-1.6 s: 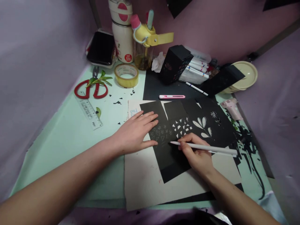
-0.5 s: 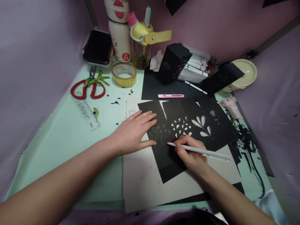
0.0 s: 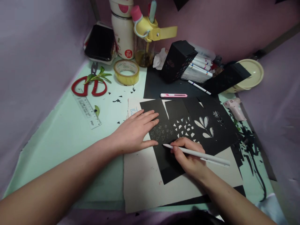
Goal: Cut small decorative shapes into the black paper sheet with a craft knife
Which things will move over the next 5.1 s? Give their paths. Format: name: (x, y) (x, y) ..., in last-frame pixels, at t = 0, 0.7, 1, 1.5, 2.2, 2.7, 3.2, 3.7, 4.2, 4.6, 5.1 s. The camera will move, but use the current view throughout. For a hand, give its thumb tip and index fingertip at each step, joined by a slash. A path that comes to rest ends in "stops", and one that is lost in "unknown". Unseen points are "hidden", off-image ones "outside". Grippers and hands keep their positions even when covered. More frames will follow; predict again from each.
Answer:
white pen: (197, 154) (196, 154) (196, 155) (228, 143) (202, 144) (202, 145) (201, 145) (204, 145) (206, 144) (205, 146) (203, 147)
right hand: (175, 146)/(173, 150) (174, 147)/(173, 153) (174, 148)/(174, 154) (198, 134)/(195, 133) (183, 141)/(179, 143) (183, 141)/(180, 144) (182, 140)/(178, 142) (184, 139)/(182, 143) (186, 139)/(185, 144) (185, 142)/(182, 146) (183, 142)/(181, 146)

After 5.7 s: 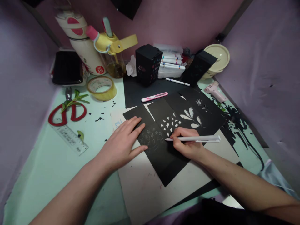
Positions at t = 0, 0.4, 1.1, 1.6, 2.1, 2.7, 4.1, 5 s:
white pen: (193, 139) (204, 131) (205, 130) (201, 134) (205, 137) (208, 142) (207, 150) (207, 135)
right hand: (174, 138)/(174, 143) (182, 128)/(180, 128) (183, 127)/(180, 128) (181, 131)/(177, 133) (184, 134)/(180, 137) (189, 141)/(185, 146) (187, 146)/(185, 150) (189, 134)/(184, 137)

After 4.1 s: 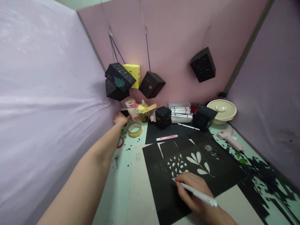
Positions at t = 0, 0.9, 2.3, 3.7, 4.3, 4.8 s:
white pen: (195, 192) (200, 180) (194, 180) (186, 180) stops
black paper sheet with cut-out patterns: (187, 172) (185, 171) (181, 166) (176, 165) stops
right hand: (179, 183)/(175, 185) (183, 173)/(181, 176) (176, 175)/(173, 175) (173, 175)/(170, 176) stops

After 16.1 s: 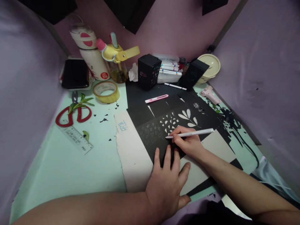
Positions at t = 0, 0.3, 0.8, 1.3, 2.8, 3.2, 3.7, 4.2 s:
white pen: (189, 134) (190, 134) (204, 130) (203, 138) (191, 147) stops
left hand: (194, 198)/(189, 163) (194, 198)/(189, 163) (194, 198)/(189, 163) (198, 206)/(191, 161) (192, 200)/(189, 169) stops
right hand: (174, 135)/(171, 138) (174, 134)/(172, 138) (185, 124)/(183, 120) (182, 136)/(180, 134) (170, 143)/(174, 148) stops

